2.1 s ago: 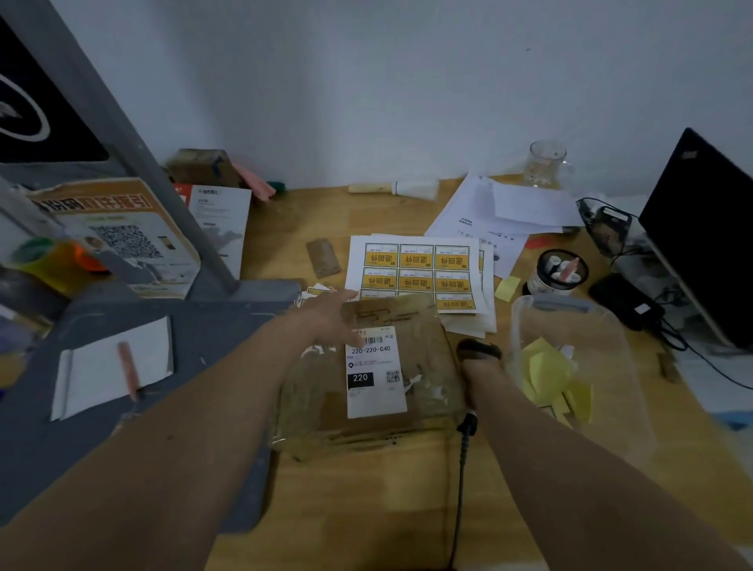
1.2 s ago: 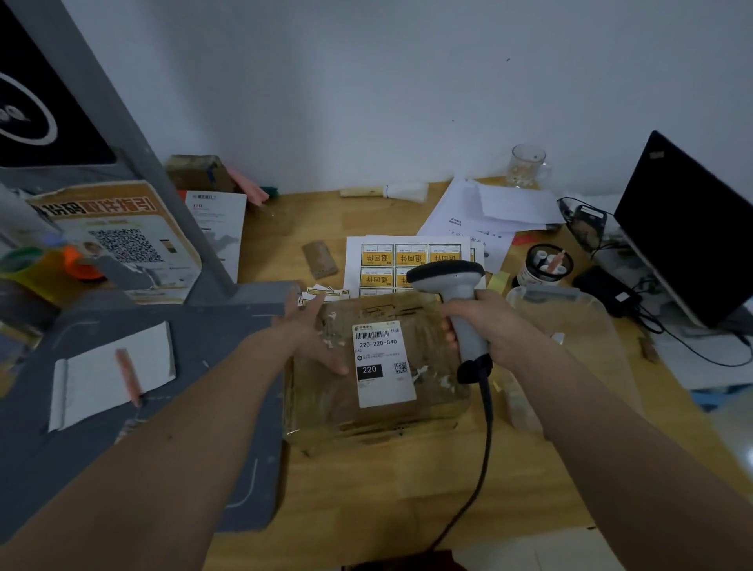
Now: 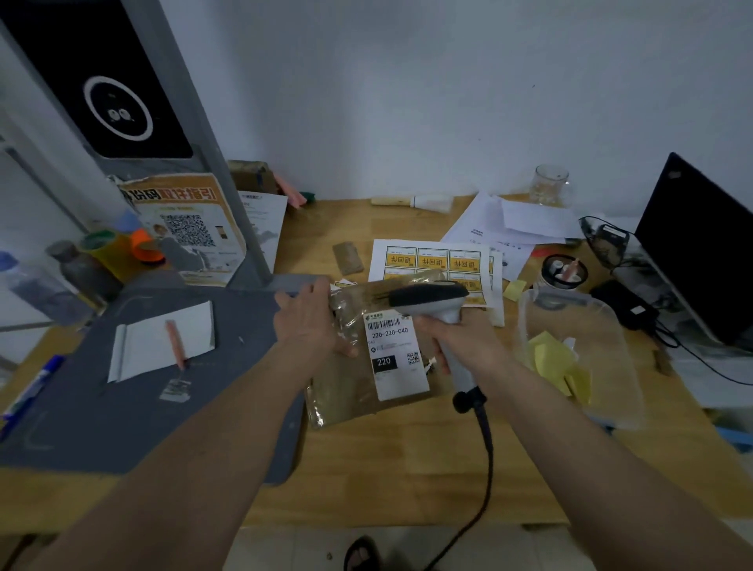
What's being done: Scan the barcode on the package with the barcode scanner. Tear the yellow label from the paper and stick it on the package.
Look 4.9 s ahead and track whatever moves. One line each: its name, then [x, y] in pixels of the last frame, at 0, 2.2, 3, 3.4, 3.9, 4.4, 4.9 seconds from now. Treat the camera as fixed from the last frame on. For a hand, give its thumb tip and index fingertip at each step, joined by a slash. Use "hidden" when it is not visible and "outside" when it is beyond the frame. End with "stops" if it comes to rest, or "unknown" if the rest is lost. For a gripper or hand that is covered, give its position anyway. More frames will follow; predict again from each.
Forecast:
taped cardboard package: [374, 353] [391, 360] stops
gray corded barcode scanner: [442, 324] [482, 318] [494, 316] stops
yellow printed label: hidden [347, 300] [347, 300] [333, 301] [333, 303] [329, 274] [387, 254]
left hand: [361, 354]/[329, 297] [340, 277]/[339, 289] [310, 287]/[311, 291] [305, 296]/[309, 301] [305, 298]/[308, 306] [324, 270]/[321, 270] [370, 238]/[375, 250]
right hand: [418, 322]/[428, 338] [466, 323]/[465, 329] [342, 283]/[348, 286] [330, 309]/[341, 280] [339, 293]/[336, 279] [323, 262]/[338, 260] [394, 222]/[388, 237]

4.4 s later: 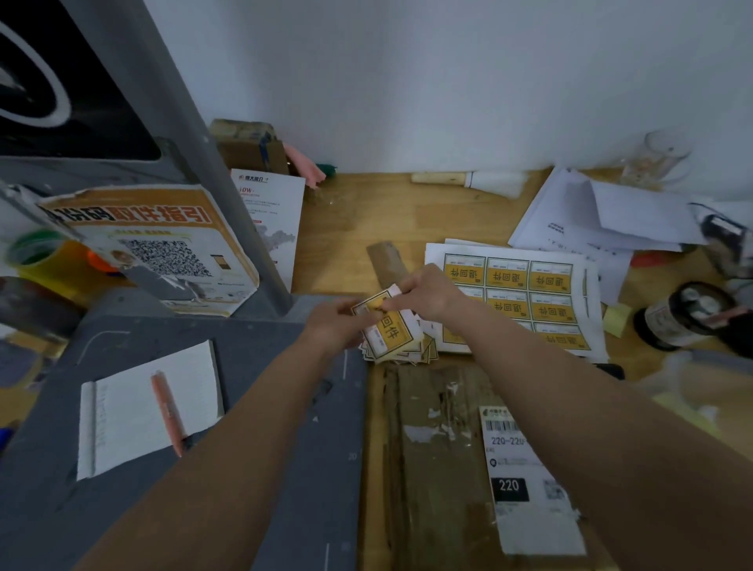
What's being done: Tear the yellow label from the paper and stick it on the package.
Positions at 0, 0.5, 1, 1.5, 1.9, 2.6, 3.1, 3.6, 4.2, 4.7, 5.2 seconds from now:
yellow printed label: [387, 323] [503, 325] [577, 344] [584, 366] [585, 383] [608, 394] [611, 407] [621, 409] [605, 415] [614, 399] [596, 423]
left hand: [380, 318]/[370, 309] [478, 301]/[481, 315] [551, 367]/[548, 369] [532, 365]/[531, 344] [533, 392]/[541, 390] [553, 383]/[562, 390] [621, 402]/[634, 385] [608, 393]/[608, 391] [584, 408]/[590, 410] [597, 417]/[579, 400] [571, 415]/[576, 408]
right hand: [379, 307]/[404, 307] [519, 274]/[502, 292] [613, 315]/[611, 336] [622, 337]/[637, 319] [625, 338]/[599, 327] [619, 377]/[614, 411] [606, 378]/[597, 394] [596, 373]/[587, 389] [588, 391]/[594, 416] [585, 395]/[597, 418] [590, 413]/[590, 430]

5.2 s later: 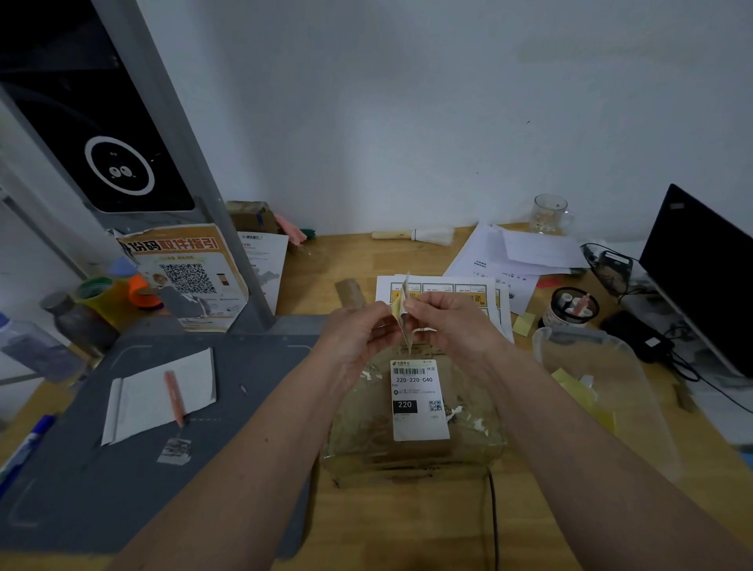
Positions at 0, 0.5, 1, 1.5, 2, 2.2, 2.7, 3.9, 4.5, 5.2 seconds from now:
pale yellow label backing paper: [395, 307] [396, 317] [398, 316] [391, 324] [390, 323] [397, 327] [389, 325] [386, 314] [374, 305] [367, 322]
left hand: [396, 313]/[402, 312] [397, 309]/[398, 312] [398, 311]/[399, 314] [396, 299]/[396, 301] [389, 301]/[392, 297] [399, 299]/[401, 297] [394, 297]/[395, 300] [389, 294]/[391, 290] [386, 292]/[388, 299] [371, 301]/[373, 300]

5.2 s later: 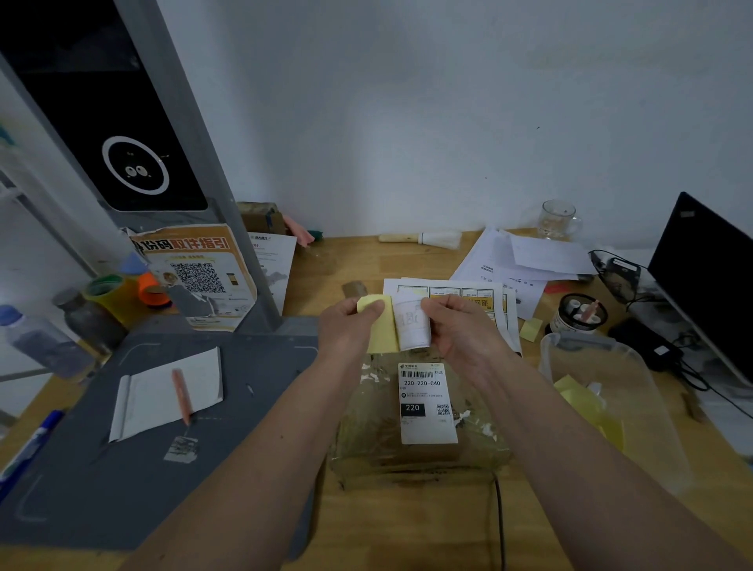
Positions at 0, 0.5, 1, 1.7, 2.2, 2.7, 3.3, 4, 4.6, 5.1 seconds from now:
yellow printed label: [412, 323] [410, 319] [422, 313] [432, 308] [507, 308] [615, 337] [546, 312] [430, 306] [382, 315] [373, 361]
pale yellow label backing paper: [378, 324] [376, 310] [377, 308] [378, 309] [438, 326] [570, 385] [574, 394] [579, 404] stops
left hand: [382, 303]/[384, 303] [392, 305]/[391, 303] [382, 300]/[385, 300] [389, 310]/[386, 298] [440, 334]/[432, 317] [578, 371]/[586, 364] [574, 343]/[545, 316] [420, 316]/[423, 318] [376, 321]/[364, 330] [344, 343]/[346, 361]
right hand: [419, 304]/[423, 309] [419, 304]/[413, 305] [436, 302]/[424, 304] [446, 300]/[428, 299] [527, 304]/[510, 309] [641, 333]/[619, 342] [552, 307]/[542, 317] [431, 308]/[461, 281] [391, 305]/[410, 298] [388, 347]/[393, 364]

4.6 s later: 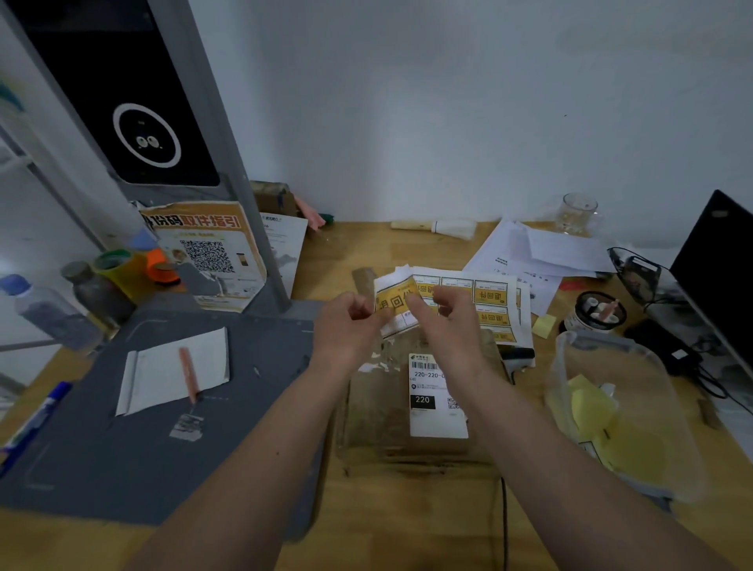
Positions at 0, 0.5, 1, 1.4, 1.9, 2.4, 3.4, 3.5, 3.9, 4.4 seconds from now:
yellow printed label: [398, 304] [384, 351] stops
left hand: [392, 310]/[378, 318] [355, 330]/[357, 349] [357, 335]/[356, 352] [357, 335]/[353, 353] [358, 336]/[342, 352] [396, 373]/[374, 332] [381, 378]/[352, 339] [386, 390]/[368, 345] [382, 408]/[365, 365] [397, 387]/[373, 341]
right hand: [409, 294]/[427, 288] [401, 337]/[406, 354] [397, 340]/[400, 356] [398, 340]/[404, 349] [386, 343]/[405, 353] [410, 342]/[411, 334] [384, 399]/[401, 355] [383, 395]/[401, 354] [373, 396]/[381, 362] [394, 367]/[406, 336]

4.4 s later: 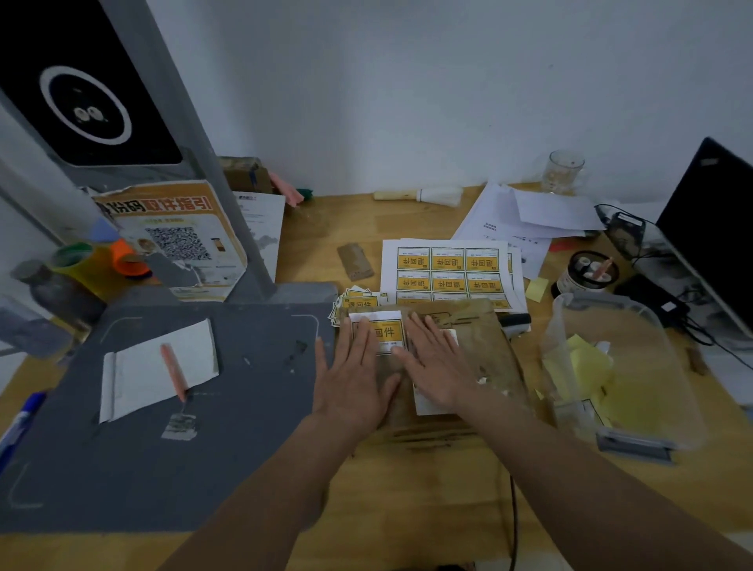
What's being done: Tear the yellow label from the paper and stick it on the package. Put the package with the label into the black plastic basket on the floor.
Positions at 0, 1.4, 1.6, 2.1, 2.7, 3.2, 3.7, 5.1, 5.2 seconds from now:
taped cardboard package: [429, 370] [424, 344] [434, 335] [681, 443] outside hidden hidden hidden hidden
yellow printed label: [379, 332] [386, 286] [397, 265] [649, 339] hidden hidden hidden hidden hidden
left hand: [399, 367]/[369, 321] [376, 304]/[372, 304] [373, 279]/[363, 284] [596, 348]/[574, 333] outside unknown
right hand: [394, 346]/[403, 313] [502, 336]/[502, 345] [524, 329]/[513, 335] outside unknown

